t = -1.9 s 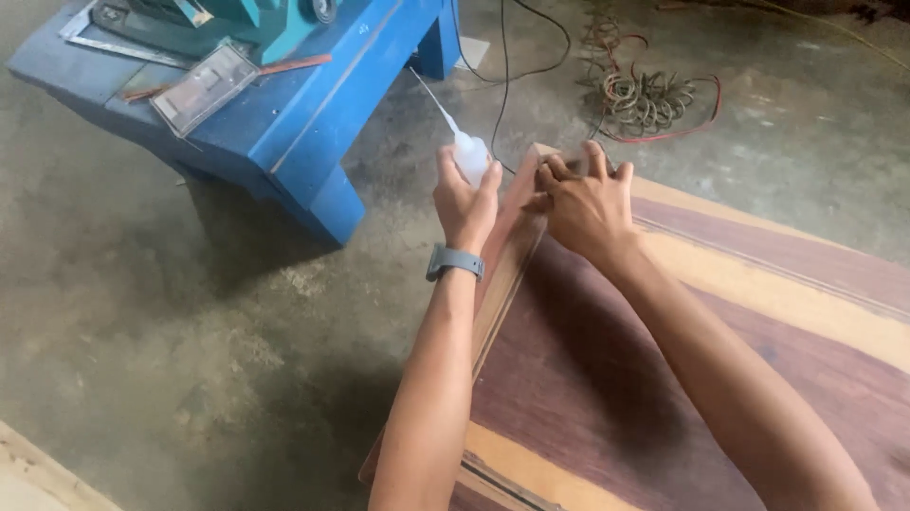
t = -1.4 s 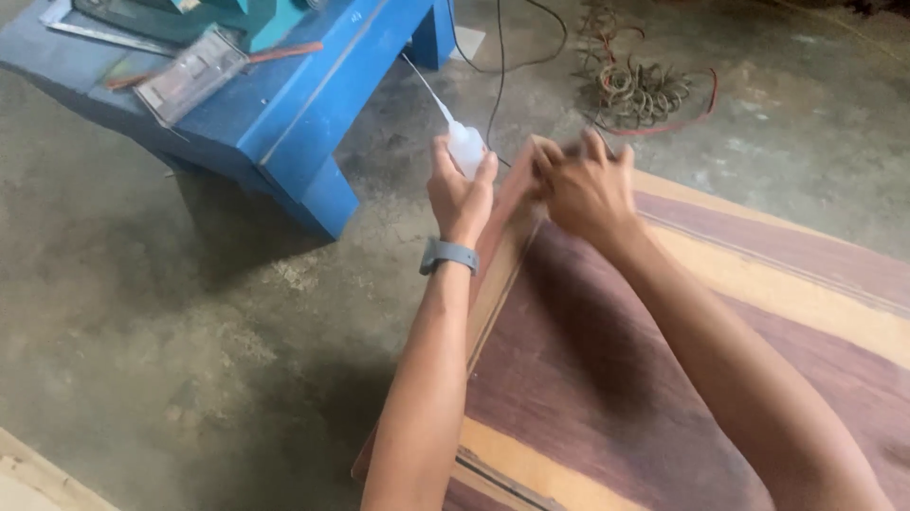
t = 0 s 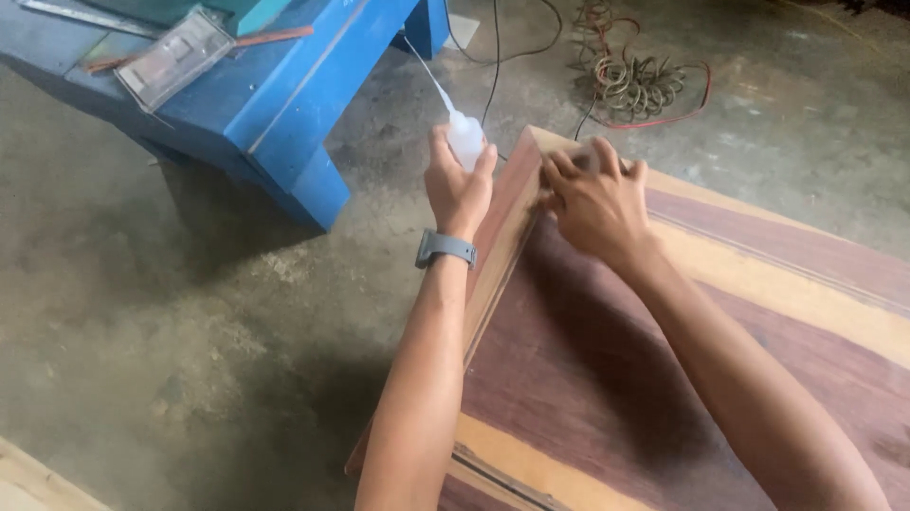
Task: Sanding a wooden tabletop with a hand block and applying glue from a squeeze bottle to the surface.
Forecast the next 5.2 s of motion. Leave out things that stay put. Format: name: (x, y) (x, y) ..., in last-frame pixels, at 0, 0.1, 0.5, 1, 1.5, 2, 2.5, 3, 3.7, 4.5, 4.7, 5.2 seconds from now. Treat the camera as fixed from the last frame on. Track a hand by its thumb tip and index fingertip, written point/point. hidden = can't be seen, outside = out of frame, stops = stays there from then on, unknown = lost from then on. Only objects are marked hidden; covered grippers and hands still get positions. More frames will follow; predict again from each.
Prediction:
white squeeze glue bottle: (464, 138) (461, 135) (462, 137) (466, 134) (461, 133) (472, 139) (622, 254) (653, 264) stops
brown sandpaper piece: (584, 160) (568, 131) (580, 165) (568, 152) (564, 137) (610, 216) (780, 340) (725, 409) (540, 132) (539, 132) hidden hidden
left hand: (487, 141)/(454, 127) (486, 141)/(453, 126) (488, 143)/(455, 127) (488, 141)/(454, 124) (488, 140)/(454, 125) (499, 148)/(470, 127) (645, 277)/(623, 229) (749, 409)/(707, 364) (533, 143)/(533, 125) (531, 155)/(531, 123) (543, 171)/(557, 130) (541, 183)/(547, 132)
right hand: (551, 190)/(543, 158) (539, 166)/(531, 140) (555, 201)/(546, 168) (536, 181)/(530, 157) (532, 167)/(523, 139) (566, 256)/(562, 218) (794, 344)/(794, 352) (732, 409)/(723, 398) (722, 409)/(693, 396) (733, 418)/(703, 403) stops

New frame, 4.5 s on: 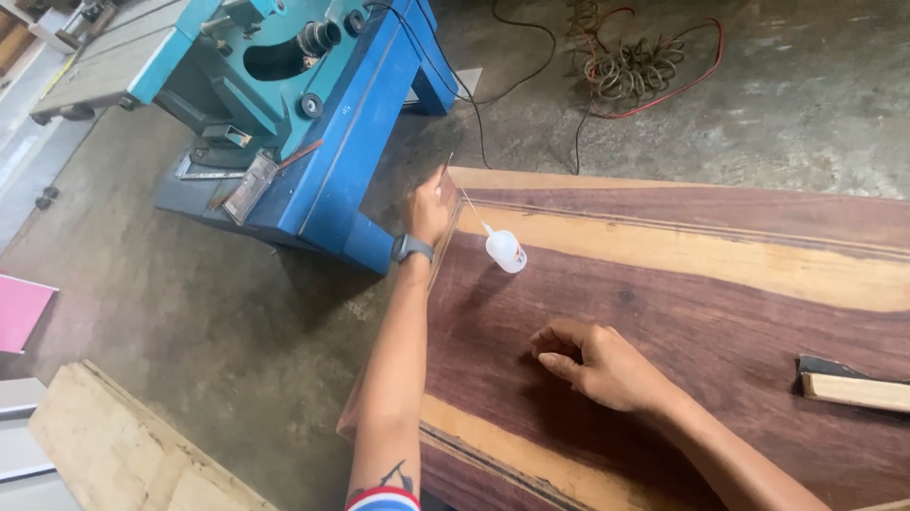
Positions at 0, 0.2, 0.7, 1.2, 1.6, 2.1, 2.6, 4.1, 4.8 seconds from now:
brown sandpaper piece: (446, 170) hidden hidden hidden (432, 193) (439, 197) (446, 192) (440, 187) (436, 176)
left hand: (444, 189)/(440, 166) (446, 200)/(449, 167) (459, 206)/(454, 168) (457, 197)/(460, 165) (455, 213)/(462, 184) (449, 230)/(471, 196) (456, 224)/(465, 189) (460, 208)/(466, 187) (462, 202)/(462, 180)

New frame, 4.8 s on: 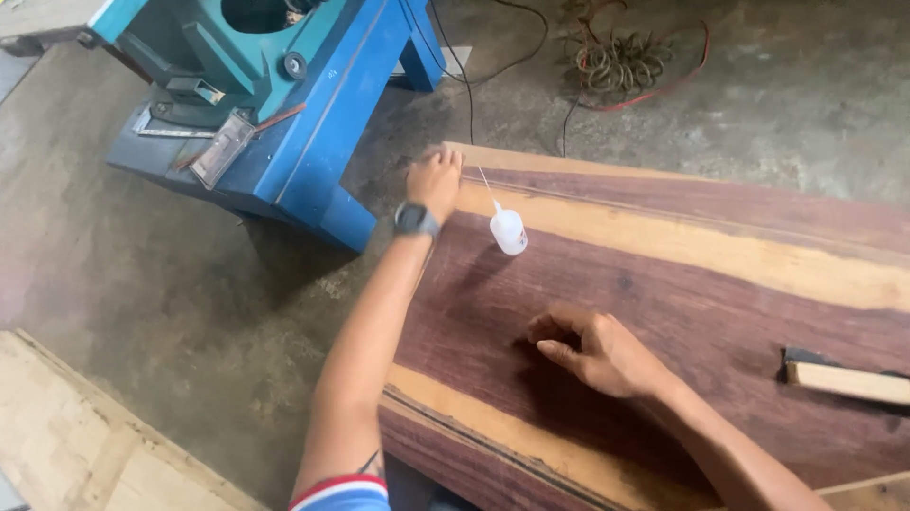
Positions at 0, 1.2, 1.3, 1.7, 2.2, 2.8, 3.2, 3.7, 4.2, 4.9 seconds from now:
brown sandpaper piece: (429, 156) (437, 150) (437, 168) (426, 162) (430, 160) (430, 154) (426, 149) (424, 149) (423, 148) (431, 213)
left hand: (455, 185)/(455, 162) (449, 182)/(465, 151) (449, 203)/(469, 170) (449, 188)/(462, 168) (455, 182)/(461, 160) (452, 178)/(457, 154) (458, 176)/(450, 146) (453, 170)/(449, 148) (451, 172)/(446, 148) (413, 204)/(412, 187)

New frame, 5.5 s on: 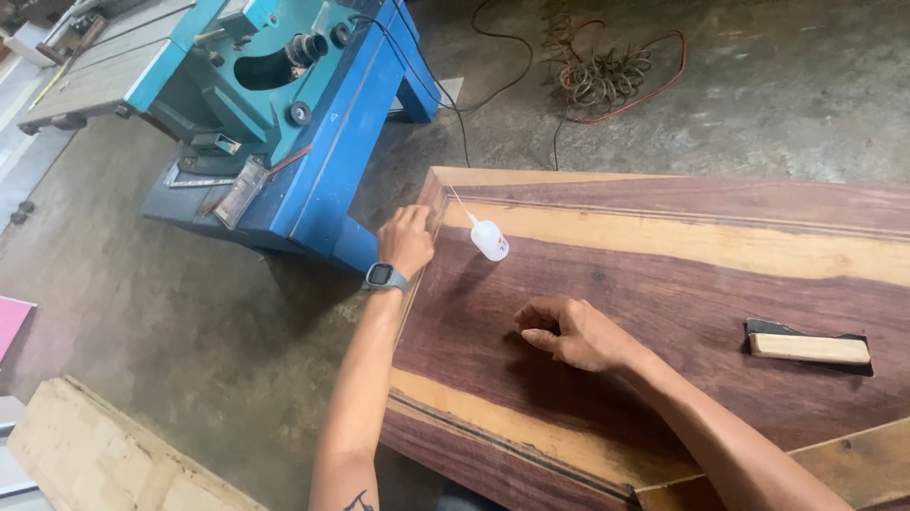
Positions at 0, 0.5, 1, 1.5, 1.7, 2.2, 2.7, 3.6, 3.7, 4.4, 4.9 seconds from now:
brown sandpaper piece: (427, 202) (430, 182) (422, 180) (422, 185) (428, 189) (426, 185) (428, 179) (429, 186) (424, 179) (433, 200) (434, 203)
left hand: (425, 227)/(428, 215) (445, 200)/(446, 178) (446, 194)/(448, 174) (449, 195)/(449, 176) (441, 204)/(447, 183) (443, 195)/(446, 178) (445, 185)/(449, 171) (445, 211)/(449, 184) (439, 199)/(441, 174) (435, 227)/(451, 199) (436, 231)/(453, 208)

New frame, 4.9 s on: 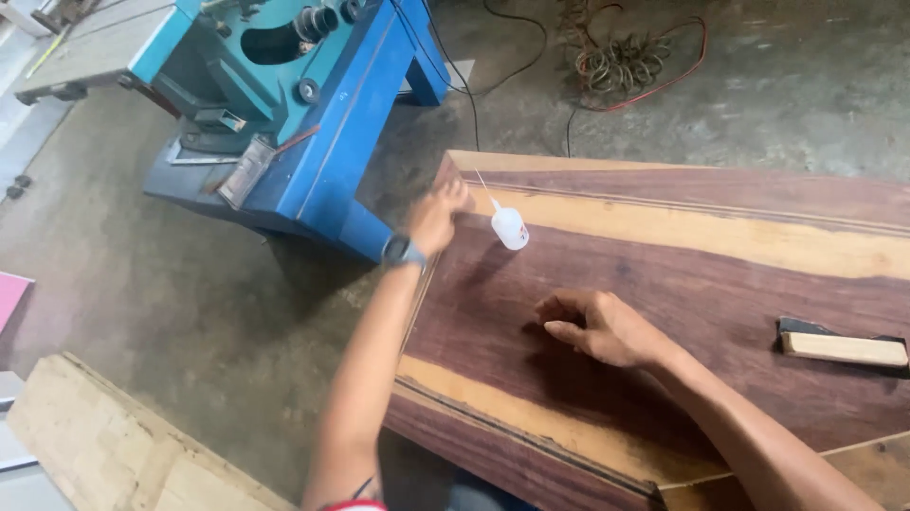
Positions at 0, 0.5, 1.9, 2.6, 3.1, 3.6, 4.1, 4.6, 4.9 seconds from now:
brown sandpaper piece: (446, 183) (442, 175) (413, 338) (684, 204) (637, 222) (642, 200) (629, 186) (638, 199) (631, 188)
left hand: (448, 212)/(466, 190) (450, 193)/(462, 168) (414, 353)/(417, 331) (514, 259)/(472, 240) (533, 234)/(502, 213) (518, 225)/(495, 209) stops
right hand: (547, 321)/(541, 315) (546, 321)/(536, 313) (562, 297)/(561, 284) (709, 209)/(713, 199) (635, 250)/(612, 233) (625, 233)/(610, 209) (638, 231)/(599, 204) (636, 246)/(602, 216) (635, 230)/(601, 207)

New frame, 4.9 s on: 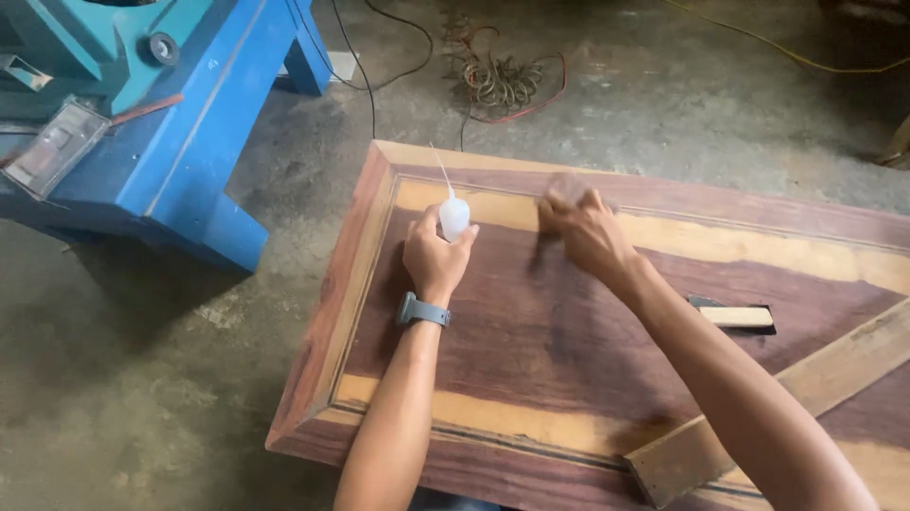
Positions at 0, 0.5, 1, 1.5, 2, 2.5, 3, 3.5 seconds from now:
white squeeze glue bottle: (454, 217) (453, 215) (437, 212) (419, 211) (397, 207) (399, 208) (402, 204) (496, 242)
brown sandpaper piece: (569, 193) (579, 207) (576, 219) (574, 220) (571, 208) (572, 190) (577, 200) (585, 233)
left hand: (475, 229)/(448, 210) (475, 230)/(448, 212) (460, 218)/(430, 205) (445, 215)/(412, 203) (427, 210)/(388, 203) (429, 214)/(389, 202) (432, 215)/(394, 203) (520, 259)/(492, 250)
right hand: (573, 232)/(541, 210) (578, 244)/(546, 223) (566, 255)/(543, 225) (563, 255)/(541, 227) (547, 237)/(533, 220) (530, 209)/(532, 192) (550, 236)/(539, 212) (582, 281)/(551, 242)

